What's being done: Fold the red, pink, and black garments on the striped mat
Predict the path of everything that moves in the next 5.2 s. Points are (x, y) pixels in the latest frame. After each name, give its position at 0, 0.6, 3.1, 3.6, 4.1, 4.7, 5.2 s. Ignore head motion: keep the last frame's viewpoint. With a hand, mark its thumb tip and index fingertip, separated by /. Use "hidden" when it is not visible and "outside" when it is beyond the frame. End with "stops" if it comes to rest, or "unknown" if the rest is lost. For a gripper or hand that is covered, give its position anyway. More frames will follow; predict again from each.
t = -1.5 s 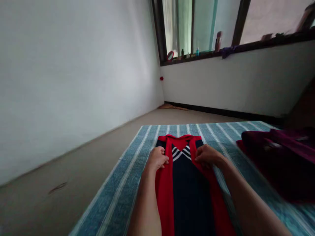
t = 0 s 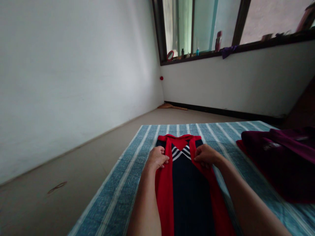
left hand: (167, 159)/(167, 152) (169, 159)/(168, 154) (171, 157)/(168, 154) (172, 158)/(168, 155) (172, 158)/(168, 155) (175, 153)/(168, 153) (177, 152)/(167, 150)
right hand: (194, 160)/(195, 160) (191, 158)/(192, 160) (191, 153)/(189, 154) (187, 159)/(185, 159) (183, 155)/(185, 159) stops

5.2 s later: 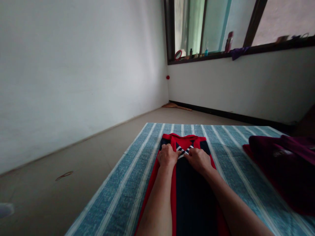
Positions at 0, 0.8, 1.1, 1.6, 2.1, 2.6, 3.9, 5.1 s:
red and navy garment with white stripes: (188, 187) (188, 188) (188, 188) (188, 187) (188, 188) (188, 187) (187, 186) (185, 181)
left hand: (180, 151)/(171, 148) (180, 151)/(171, 148) (181, 151)/(171, 148) (180, 151)/(170, 148) (181, 150)/(171, 149) (178, 150)/(170, 149) (169, 147)/(170, 150) (165, 148)/(166, 148)
right hand: (186, 154)/(189, 158) (186, 154)/(189, 157) (186, 154)/(189, 157) (187, 154)/(189, 157) (189, 155)/(191, 157) (191, 152)/(191, 153) (175, 160)/(176, 161) (174, 159)/(174, 159)

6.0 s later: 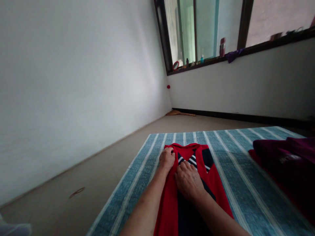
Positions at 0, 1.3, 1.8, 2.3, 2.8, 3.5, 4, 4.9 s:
red and navy garment with white stripes: (190, 193) (193, 202) (193, 202) (193, 202) (193, 202) (193, 203) (192, 201) (191, 200)
left hand: (173, 153)/(175, 150) (174, 150)/(174, 146) (175, 150)/(175, 147) (175, 150)/(175, 147) (173, 147)/(175, 145) (173, 147)/(172, 142) (171, 146)/(172, 142) (179, 157)/(175, 149)
right hand: (177, 172)/(178, 174) (179, 171)/(180, 172) (191, 163)/(192, 164) (191, 166)/(193, 168) (191, 167)/(193, 168) (191, 167)/(193, 169) (191, 167)/(194, 169) (181, 169)/(180, 170)

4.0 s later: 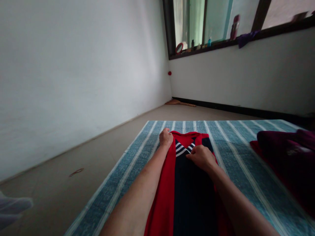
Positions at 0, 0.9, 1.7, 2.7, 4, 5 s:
red and navy garment with white stripes: (187, 186) (186, 185) (187, 185) (186, 182) (186, 179) (185, 179)
left hand: (169, 133)/(170, 130) (177, 144)/(173, 136) stops
right hand: (188, 155)/(191, 157) (178, 156)/(177, 157) (178, 156)/(177, 159) stops

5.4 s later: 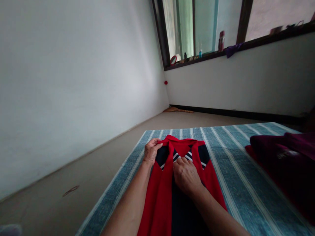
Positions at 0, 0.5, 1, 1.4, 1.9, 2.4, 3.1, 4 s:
red and navy garment with white stripes: (184, 189) (182, 186) (183, 181) (183, 180) (184, 182) (184, 185) (187, 189) (188, 195)
left hand: (163, 144)/(161, 141) (163, 144)/(161, 142) (163, 145)/(160, 142) (161, 145)/(159, 142) (160, 146)/(158, 143) (160, 147)/(159, 144) (162, 146)/(161, 145) (164, 148)/(162, 148)
right hand: (176, 167)/(174, 170) (177, 159)/(176, 163) (200, 138)/(202, 141) (197, 145)/(199, 143) (199, 145)/(201, 144) (199, 146)/(202, 145) (202, 142)/(202, 137) (168, 144)/(171, 148)

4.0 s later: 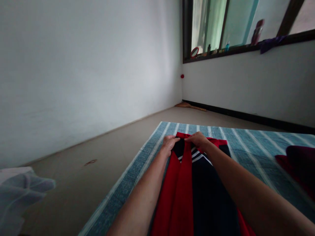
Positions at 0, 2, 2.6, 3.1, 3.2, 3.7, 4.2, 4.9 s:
red and navy garment with white stripes: (202, 188) (199, 185) stops
left hand: (181, 139)/(179, 139) (181, 135)/(179, 135) (179, 134)/(177, 133) (181, 139)/(180, 137) (180, 139)/(178, 136) (184, 139)/(181, 136) (186, 141)/(179, 135) (190, 146)/(183, 139)
right hand: (186, 136)/(187, 140) (209, 166)/(211, 168) (186, 178)/(189, 161) stops

